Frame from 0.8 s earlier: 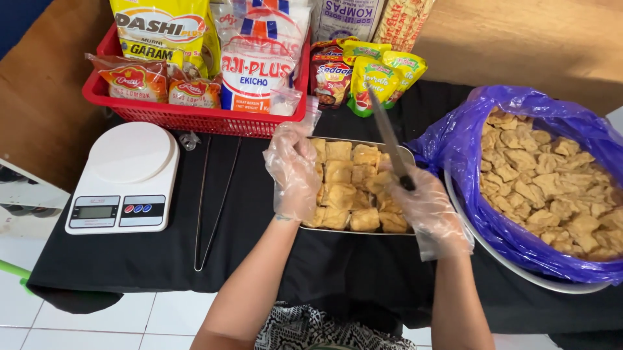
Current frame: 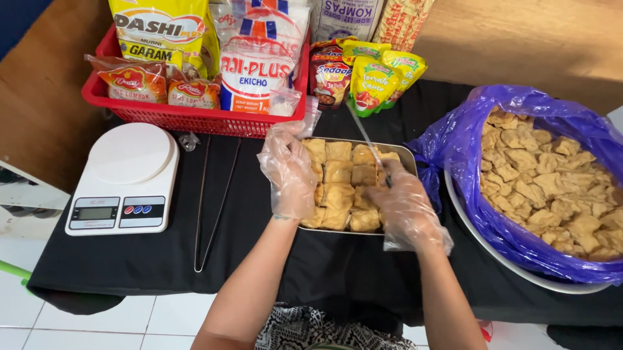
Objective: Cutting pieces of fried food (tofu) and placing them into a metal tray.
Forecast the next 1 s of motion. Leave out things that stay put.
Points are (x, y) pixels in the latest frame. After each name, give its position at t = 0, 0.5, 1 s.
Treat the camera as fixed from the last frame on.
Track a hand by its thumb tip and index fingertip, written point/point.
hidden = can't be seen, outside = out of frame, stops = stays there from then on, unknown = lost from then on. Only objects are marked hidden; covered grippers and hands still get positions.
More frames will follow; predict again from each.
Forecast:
kitchen knife with black handle: (374, 152) (425, 169) (421, 167)
left hand: (287, 137)/(302, 141) (280, 126)/(286, 142) (285, 130)/(295, 139)
right hand: (364, 188)/(375, 171) (409, 189)/(403, 176) (404, 192)/(399, 180)

